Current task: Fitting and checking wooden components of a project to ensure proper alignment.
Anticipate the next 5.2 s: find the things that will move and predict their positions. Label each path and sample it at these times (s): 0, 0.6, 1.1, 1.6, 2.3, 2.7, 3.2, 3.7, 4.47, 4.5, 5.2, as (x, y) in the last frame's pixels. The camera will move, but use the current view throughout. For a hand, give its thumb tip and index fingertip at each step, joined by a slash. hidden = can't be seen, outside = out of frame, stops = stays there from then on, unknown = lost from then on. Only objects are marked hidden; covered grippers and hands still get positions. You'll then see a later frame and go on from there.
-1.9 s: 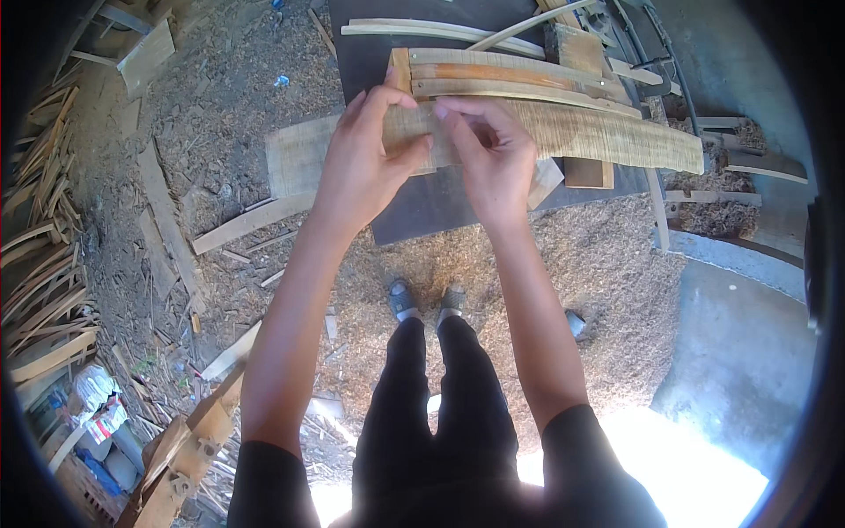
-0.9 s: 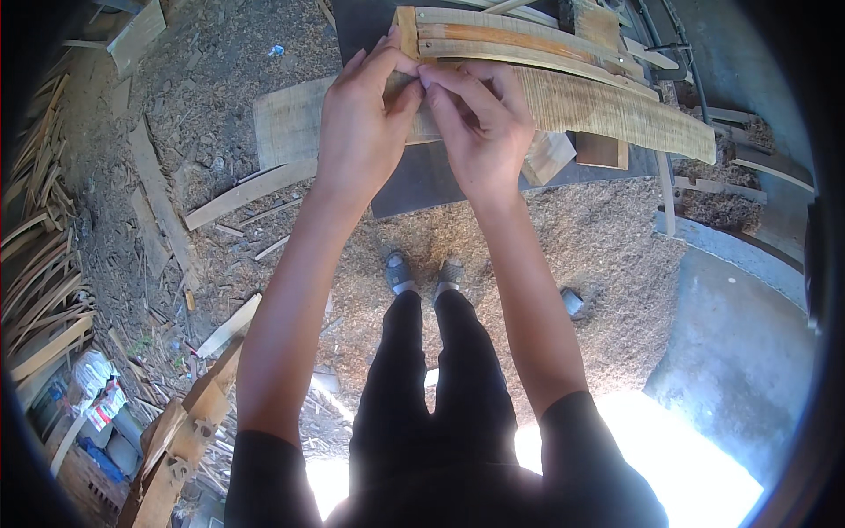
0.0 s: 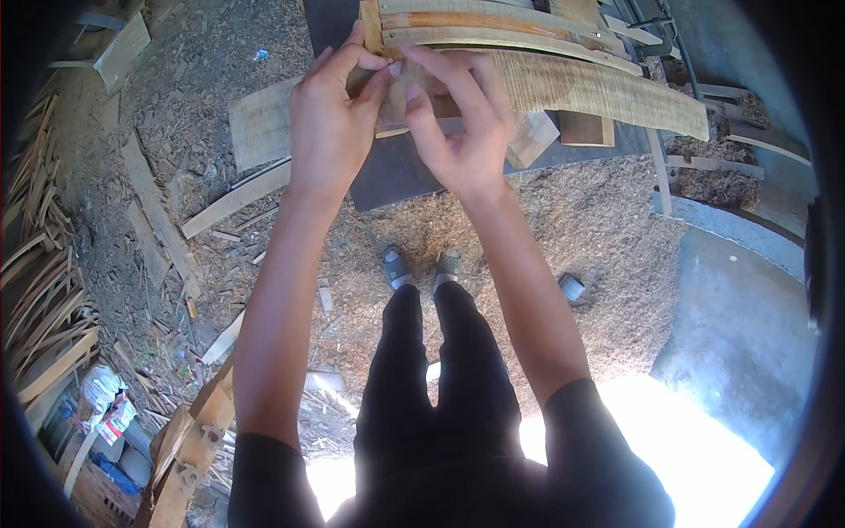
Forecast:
thick wooden block with a knot: (532, 137) (519, 133) (555, 221) (490, 63) (501, 64) (473, 69) (495, 70) (451, 76) (511, 65) (477, 68) (467, 64)
left hand: (393, 74)/(380, 69) (400, 69)/(392, 67) (407, 67)/(392, 69) (401, 64)/(392, 65) (397, 69)/(390, 66) (394, 68)/(389, 64) (397, 67)/(388, 65) (393, 64)/(376, 59) (391, 67)/(359, 46) (390, 66)/(355, 39) (387, 69)/(325, 16)
right hand: (412, 99)/(414, 59) (506, 151)/(557, 110) (611, 256)/(552, 196) (448, 97)/(486, 57) (463, 88)/(498, 53) (447, 93)/(481, 56) (451, 94)/(490, 57) (445, 99)/(474, 64) (439, 83)/(468, 49) (435, 86)/(466, 51) (433, 87)/(471, 42)

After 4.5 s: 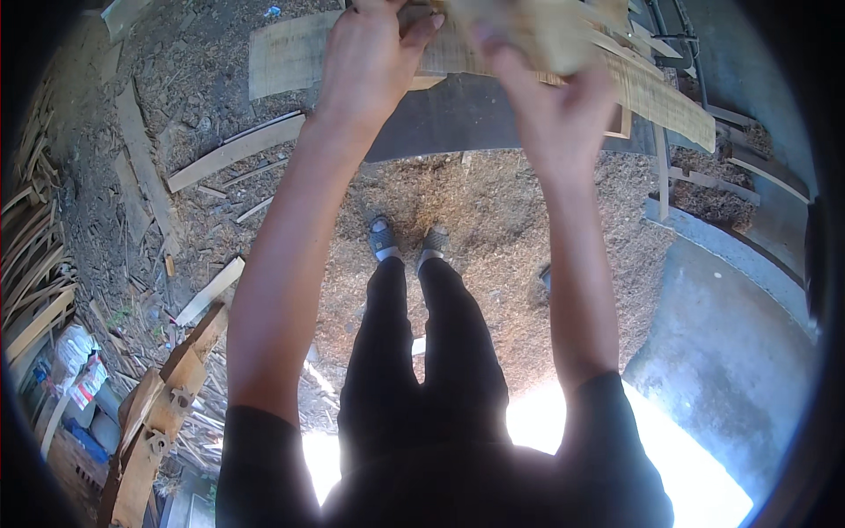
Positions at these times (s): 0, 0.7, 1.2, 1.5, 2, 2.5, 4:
thick wooden block with a knot: (526, 29) (512, 27) (505, 29) (656, 45) (652, 37) (646, 31) (642, 31)
left hand: (427, 19)/outside (424, 21)/outside (426, 24)/outside (434, 18)/outside (429, 28)/outside (436, 66)/(413, 12) (410, 86)/outside
right hand: (486, 35)/(515, 14) (478, 39)/(517, 9) (508, 43)/(531, 6) (657, 49)/(655, 38) (652, 44)/(645, 33) (651, 43)/(641, 36) (648, 42)/(637, 36)

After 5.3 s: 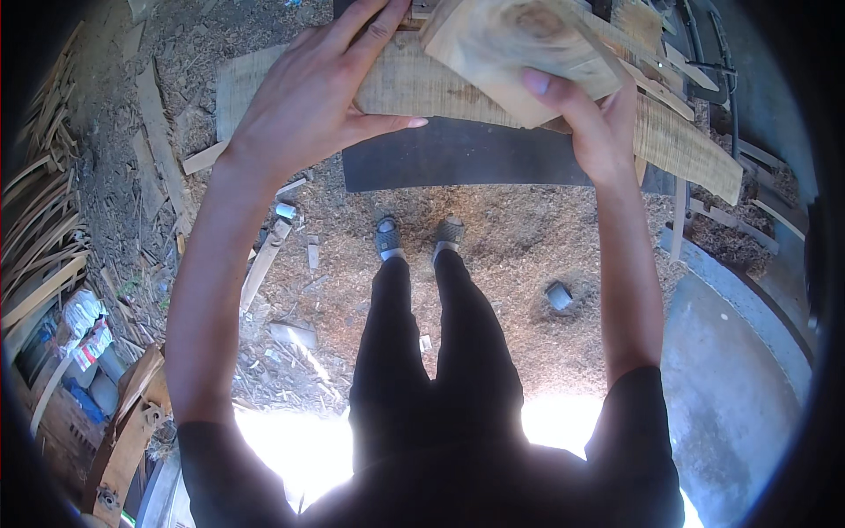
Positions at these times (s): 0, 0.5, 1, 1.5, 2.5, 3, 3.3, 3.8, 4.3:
thick wooden block with a knot: (522, 53) (529, 43) (535, 31) (540, 24) (515, 37) (481, 45) stops
right hand: (544, 71)/(545, 28) (552, 58)/(549, 22) (553, 43)/outside (543, 42)/(549, 12) (515, 62)/(529, 23) (474, 89)/(501, 39) (473, 96)/(502, 44) (475, 88)/(504, 38) (477, 86)/(501, 39)

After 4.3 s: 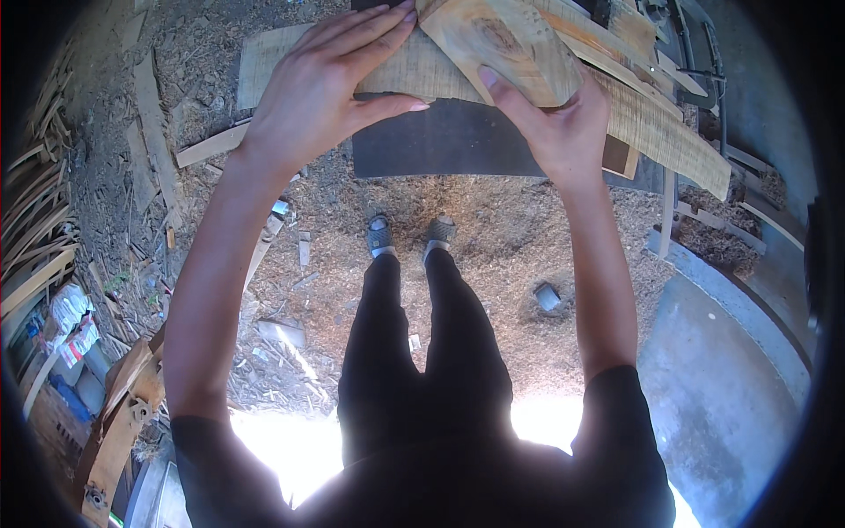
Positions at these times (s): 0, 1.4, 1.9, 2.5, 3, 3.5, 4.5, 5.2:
thick wooden block with a knot: (499, 48) (572, 53) (550, 45) (548, 42) outside outside hidden hidden
left hand: (419, 111)/(413, 12) (428, 106)/(421, 24) (425, 111)/(415, 28) (418, 105)/(433, 32) (407, 107)/(421, 31) (417, 110)/(405, 22) (411, 104)/(411, 28) (412, 104)/(416, 22)
right hand: (492, 81)/(514, 42) (533, 60)/(557, 27) (539, 57)/(558, 32) (537, 59)/(556, 36) outside outside outside outside

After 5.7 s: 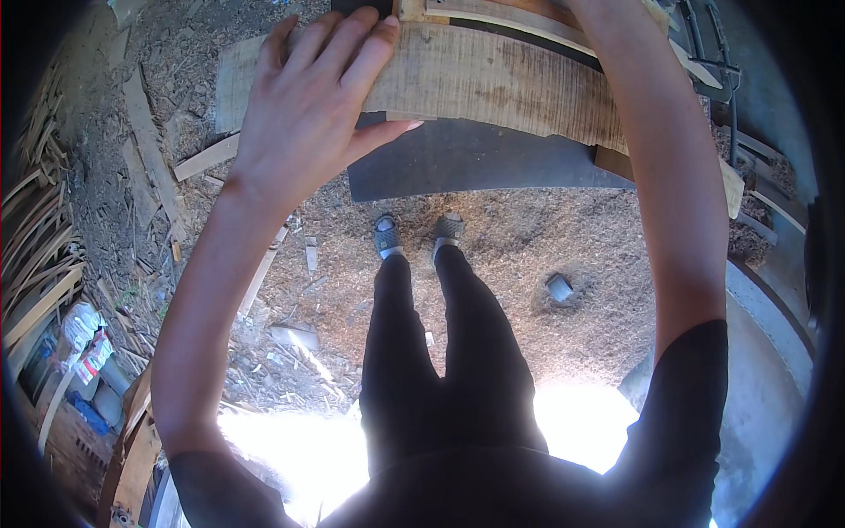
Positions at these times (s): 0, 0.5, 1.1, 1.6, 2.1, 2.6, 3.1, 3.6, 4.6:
thick wooden block with a knot: hidden hidden hidden outside (503, 60) (523, 56) (741, 122) (526, 59) (678, 63)
left hand: (406, 119)/(400, 24) (407, 115)/(396, 28) (408, 115)/(394, 33) (410, 116)/(394, 41) (413, 111)/(398, 45) (417, 105)/(403, 42) (417, 104)/(404, 37) (408, 106)/(395, 45) (415, 108)/(400, 44)
right hand: outside outside outside outside (514, 110)/(563, 67) (526, 111)/(583, 69) (665, 130)/(707, 70) (520, 107)/(571, 68) (571, 102)/(605, 65)

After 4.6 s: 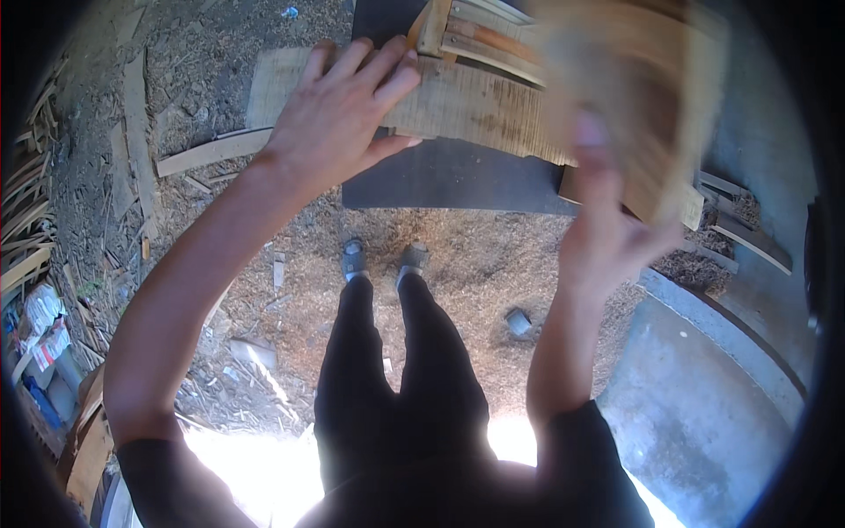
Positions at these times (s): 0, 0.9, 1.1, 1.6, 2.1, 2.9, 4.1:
thick wooden block with a knot: (631, 99) (494, 89) (496, 86) (502, 83) (605, 87) (505, 88) (480, 160)
left hand: (414, 128)/(412, 71) (414, 123)/(417, 65) (411, 128)/(412, 67) (411, 126)/(415, 62) (414, 125)/(414, 60) (416, 131)/(413, 48) (403, 127)/(408, 42)
right hand: (544, 128)/(574, 102) (540, 125)/(578, 99) (504, 126)/(530, 102) (537, 127)/(577, 101) (544, 112)/(574, 86) (495, 128)/(535, 100) (541, 166)/(569, 117)

